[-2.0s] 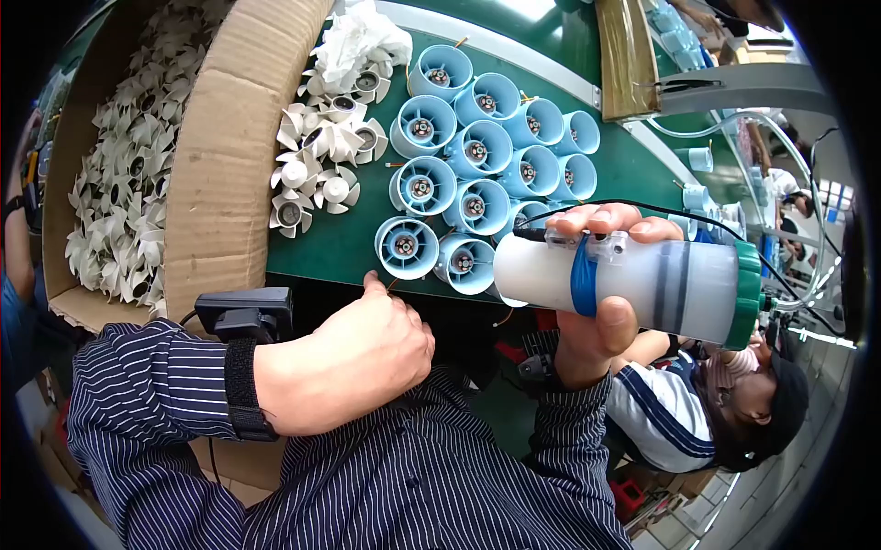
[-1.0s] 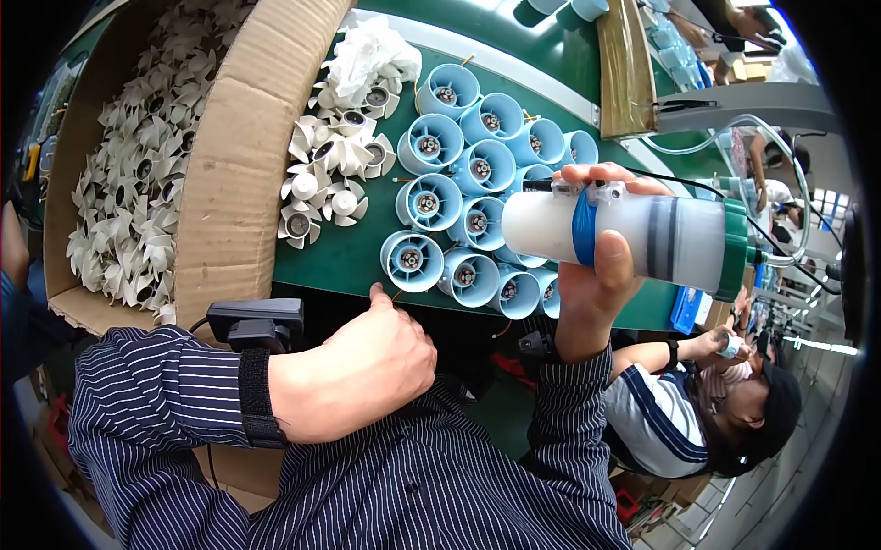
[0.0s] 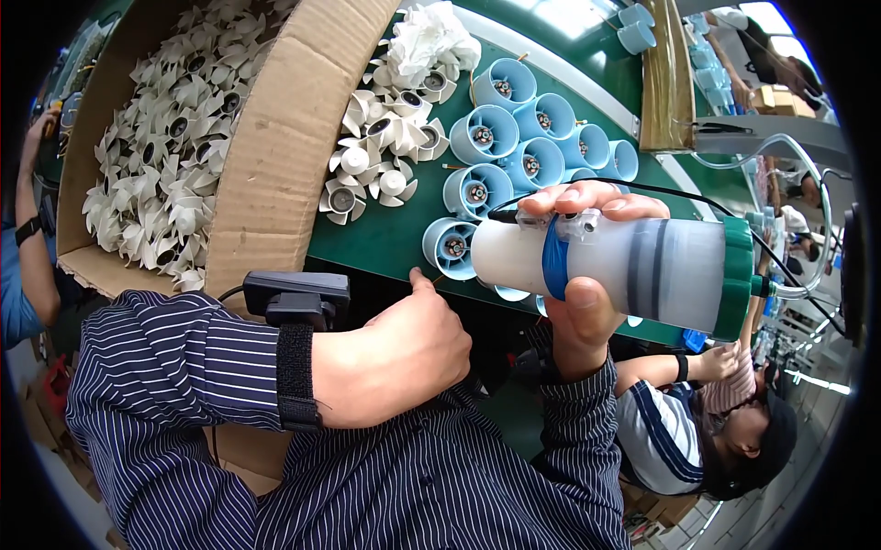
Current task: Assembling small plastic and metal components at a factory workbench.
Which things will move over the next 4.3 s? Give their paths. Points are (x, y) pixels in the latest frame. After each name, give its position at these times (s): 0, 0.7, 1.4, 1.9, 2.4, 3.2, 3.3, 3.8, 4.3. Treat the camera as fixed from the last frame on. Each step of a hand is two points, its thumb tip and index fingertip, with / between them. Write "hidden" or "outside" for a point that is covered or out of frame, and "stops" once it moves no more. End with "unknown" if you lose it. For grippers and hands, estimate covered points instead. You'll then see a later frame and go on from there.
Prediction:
white dispenser with green cap: (613, 264) (638, 182) (665, 184) (650, 82) (649, 81) (700, 145) (700, 146) (747, 191) (730, 195)
right hand: (568, 302)/(614, 202) (605, 186)/(638, 116) (638, 182)/(662, 110) (605, 69)/(630, 27) (603, 65)/(623, 27) (670, 133)/(686, 95) (669, 133)/(684, 95) (732, 178)/(742, 142) (710, 186)/(725, 154)

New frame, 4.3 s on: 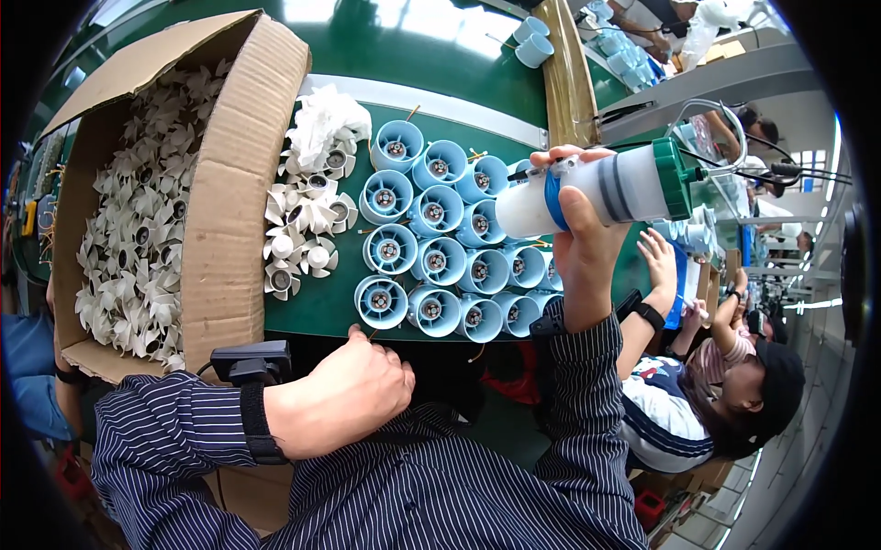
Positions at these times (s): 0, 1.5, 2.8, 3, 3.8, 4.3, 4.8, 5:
white dispenser with green cap: (593, 192) (638, 199) (636, 149) (641, 150) (596, 127) (597, 129) (535, 84) (523, 86)
left hand: (377, 395)/(384, 368) (385, 393)/(402, 361) (387, 390)/(401, 359) (388, 390)/(402, 361) (376, 391)/(395, 361) (375, 392)/(394, 363) (373, 397)/(382, 371) (367, 398)/(375, 373)
right hand: (562, 194)/(583, 151) (607, 192)/(624, 162) (602, 136)/(618, 117) (607, 136)/(622, 117) (550, 123)/(573, 100) (555, 123)/(576, 97) (483, 94)/(507, 57) (477, 97)/(501, 62)

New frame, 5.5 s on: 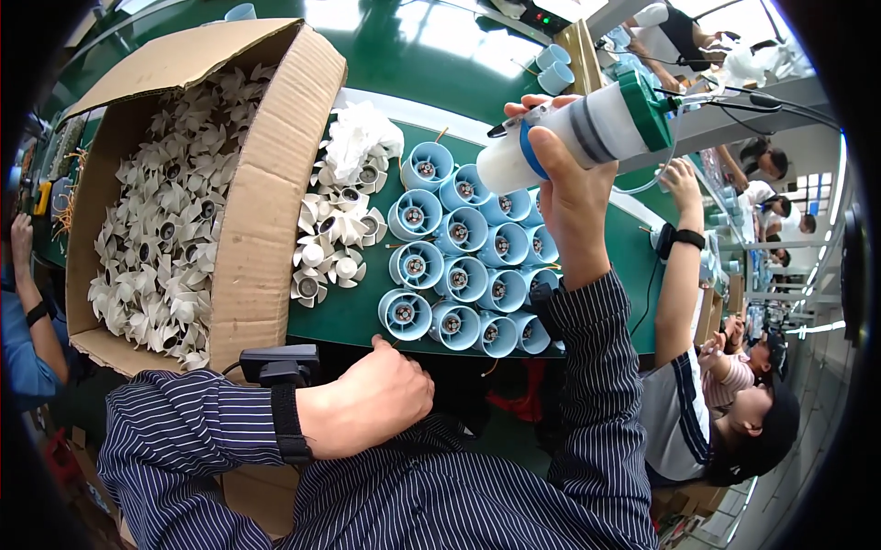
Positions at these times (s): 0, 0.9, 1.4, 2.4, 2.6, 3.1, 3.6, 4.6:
white dispenser with green cap: (574, 139) (489, 96) (595, 157) (751, 316) (753, 342) hidden hidden hidden
left hand: (393, 403)/(404, 380) (382, 406)/(381, 389) (384, 406)/(382, 391) (410, 441)/(413, 420) (419, 457)/(430, 428) outside/(436, 547) (106, 264)/(96, 216) (150, 179)/(154, 136)
right hand: (530, 133)/(548, 99) (455, 102)/(475, 70) unknown

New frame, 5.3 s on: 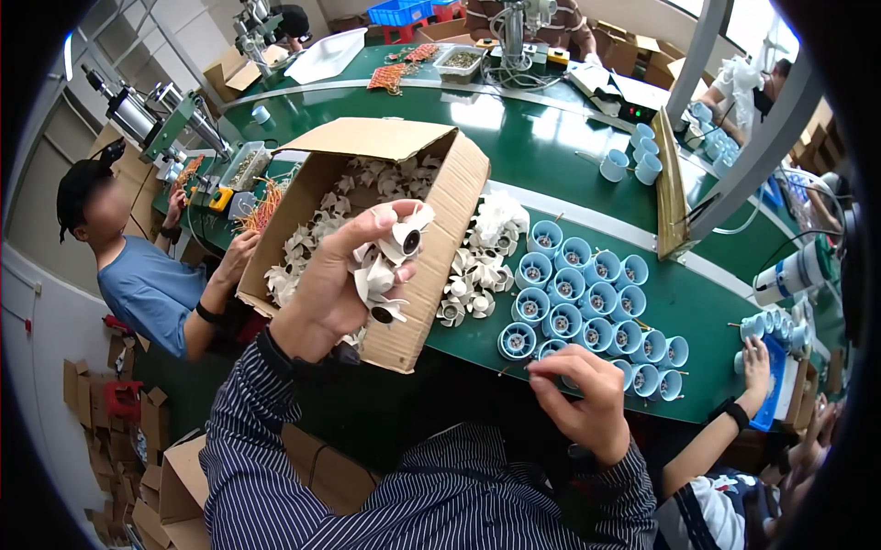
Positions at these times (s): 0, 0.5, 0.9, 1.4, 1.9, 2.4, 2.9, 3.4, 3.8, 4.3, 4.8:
bunch of white fan impellers: (388, 261) (523, 304) (535, 284) (556, 298) (582, 308) (598, 323) (603, 329) (611, 339) (614, 331) (621, 341) (620, 345)
white fan impeller: (387, 311) (532, 348) (546, 321) (679, 352) (665, 359) stops
white fan impeller: hidden hidden hidden hidden hidden hidden hidden (604, 363) (603, 365) (698, 346) (674, 331)
left hand: (387, 216)/(420, 212) (513, 259)/(536, 254) (525, 246)/(545, 246) (543, 266)/(568, 264) (575, 279)/(593, 278) (602, 296)/(609, 294) (613, 306)/(619, 304) (628, 325)/(629, 320) (628, 323)/(627, 316) (633, 330)/(636, 323) (629, 342)/(633, 334)
right hand: (537, 380)/(538, 367) (547, 358)/(556, 345) (564, 335)/(572, 322) (687, 350)/(686, 355) (678, 358)/(680, 362) (670, 362)/(675, 361) (666, 363)/(672, 363) (616, 370)/(620, 356) (608, 375)/(616, 364) (697, 350)/(691, 344) (681, 332)/(683, 335)

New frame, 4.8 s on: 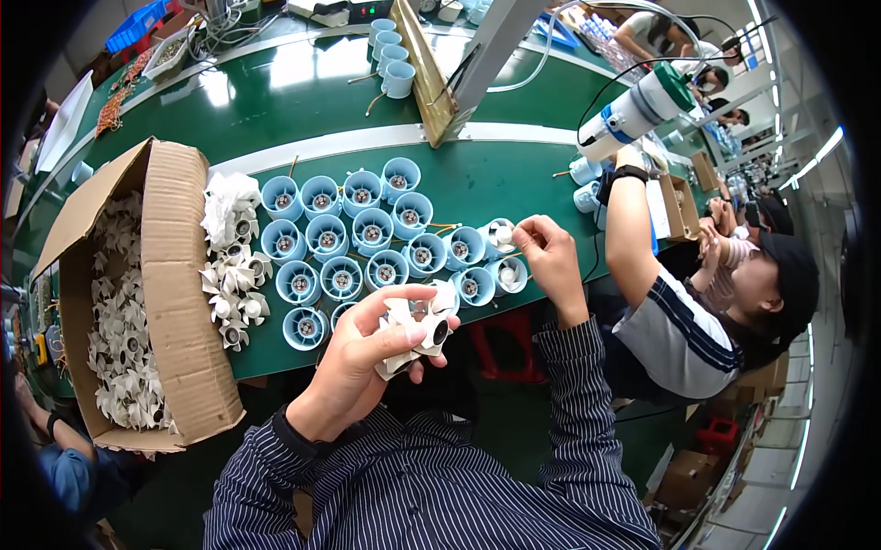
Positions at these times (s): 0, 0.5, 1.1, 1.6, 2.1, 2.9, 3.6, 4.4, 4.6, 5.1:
bunch of white fan impellers: (414, 327) (396, 328) (393, 351) (397, 355) (413, 359) (427, 364) (423, 358) (419, 349) (411, 350) (365, 357)
white fan impeller: (443, 296) (383, 261) stops
white fan impeller: hidden (419, 317) (420, 324) (430, 319) (488, 279) (472, 289) stops
white fan impeller: hidden hidden hidden hidden hidden (437, 356) (431, 353) (426, 346) (417, 346) (450, 294)
left hand: (422, 326)/(433, 292) (404, 316)/(418, 293) (392, 314)/(416, 314) (404, 314)/(420, 319) (423, 334)/(443, 337) (436, 372)/(444, 329) (421, 359)/(425, 339) (409, 353)/(418, 322) (407, 346)/(413, 309) (396, 349)/(394, 322)
right hand: (513, 231)/(518, 231) (504, 236)/(509, 228) (437, 332)/(439, 311) (439, 334)/(449, 320) (500, 278)/(508, 276) (477, 288)/(482, 282) (475, 290)/(481, 290) (461, 305)/(466, 295) (436, 350)/(435, 332) (464, 299)/(473, 286)

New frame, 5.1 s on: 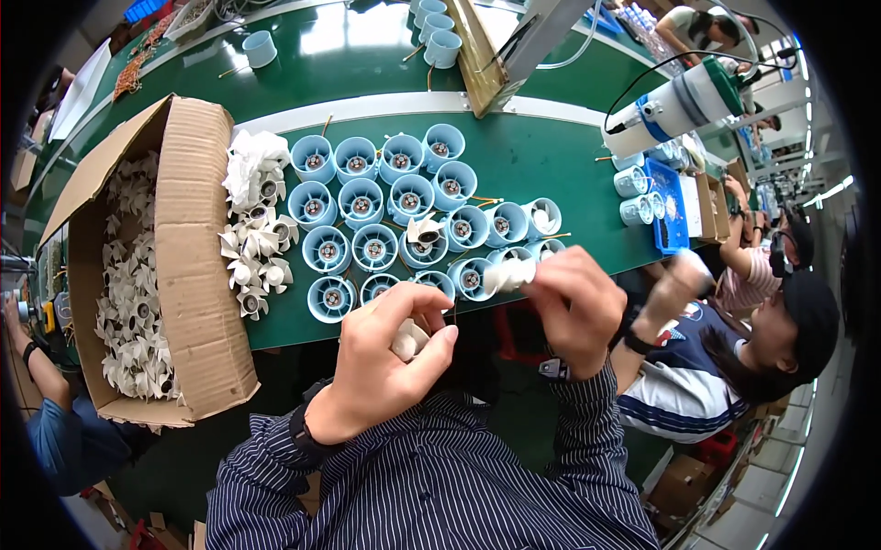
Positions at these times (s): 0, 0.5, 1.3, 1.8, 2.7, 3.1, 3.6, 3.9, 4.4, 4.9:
bunch of white fan impellers: (409, 340) (406, 347) (437, 340) (435, 331) hidden hidden hidden hidden hidden hidden
white fan impeller: (508, 275) (512, 226) (509, 230) (503, 227) (503, 227) (503, 227) (503, 227) (503, 227) (503, 227) hidden
white fan impeller: hidden hidden (441, 328) (442, 329) (568, 257) (512, 273) (472, 281) (468, 281) (465, 288) (465, 288)
white fan impeller: hidden hidden hidden hidden (429, 349) (437, 356) (440, 352) (444, 343) (445, 326) (460, 233)
left hand: (444, 332)/(445, 301) (424, 316)/(429, 325) (457, 344)/(466, 311) (442, 342)/(444, 279) (432, 352)/(454, 324) (442, 357)/(457, 327) (445, 359)/(458, 325) (449, 362)/(457, 320) (441, 357)/(457, 342) (413, 373)/(412, 341)
right hand: (522, 282)/(534, 269) (526, 224)/(532, 216) (512, 229)/(521, 226) (463, 331)/(471, 318) (559, 264)/(539, 255) (528, 270)/(528, 264) (486, 274)/(494, 270) (479, 284)/(482, 276) (469, 313)/(471, 304) (474, 222)/(480, 218)

